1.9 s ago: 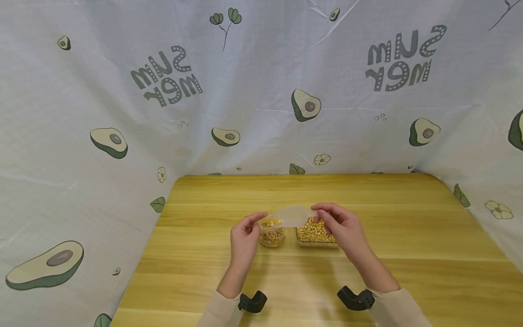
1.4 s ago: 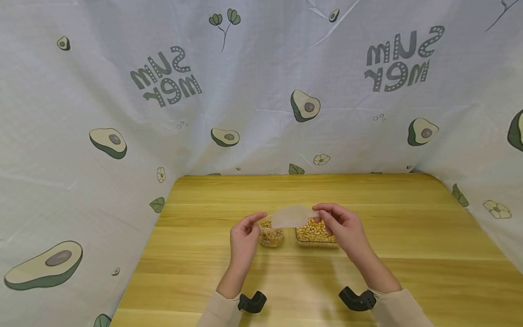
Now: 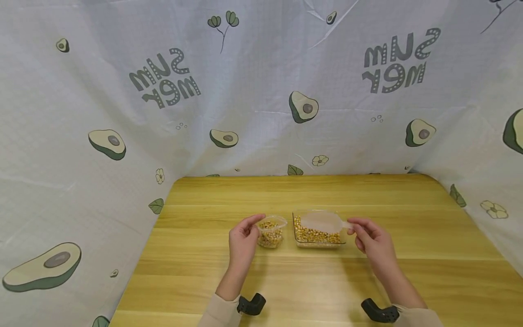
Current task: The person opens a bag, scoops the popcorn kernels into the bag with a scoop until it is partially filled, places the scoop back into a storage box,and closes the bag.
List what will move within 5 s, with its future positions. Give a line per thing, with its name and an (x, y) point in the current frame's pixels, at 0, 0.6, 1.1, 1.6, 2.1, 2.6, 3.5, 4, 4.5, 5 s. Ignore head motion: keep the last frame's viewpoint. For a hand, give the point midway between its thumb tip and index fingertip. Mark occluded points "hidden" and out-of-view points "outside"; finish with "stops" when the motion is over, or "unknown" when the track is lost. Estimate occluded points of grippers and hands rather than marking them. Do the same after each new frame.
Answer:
right hand: (361, 224) (360, 229) (365, 226) (354, 215) (299, 222) (291, 221) (296, 220) (299, 224) (293, 232) (300, 228)

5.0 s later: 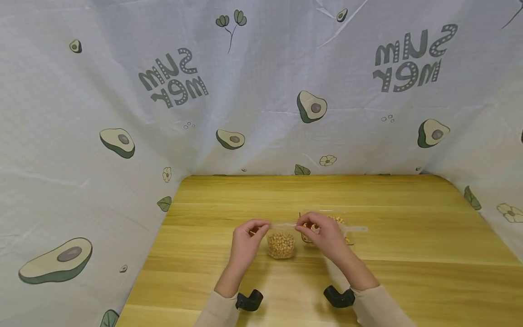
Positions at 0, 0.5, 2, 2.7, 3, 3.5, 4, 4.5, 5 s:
right hand: (307, 230) (301, 227) (292, 229) (288, 228) (286, 228) stops

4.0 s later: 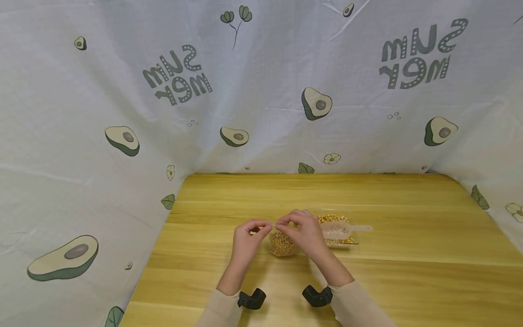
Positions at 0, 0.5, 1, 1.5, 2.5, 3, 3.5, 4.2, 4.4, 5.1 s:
right hand: (286, 227) (287, 226) (288, 227) (289, 226) (301, 228) (305, 228) (311, 227) (306, 225) (306, 225) (300, 225)

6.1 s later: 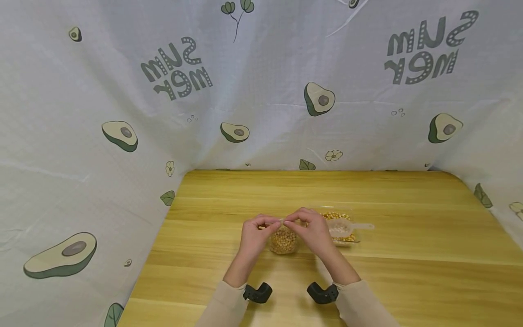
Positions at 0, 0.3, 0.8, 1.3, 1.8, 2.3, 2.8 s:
right hand: (293, 223) (293, 223) (291, 223) (291, 223) (293, 223) (305, 224) (308, 221)

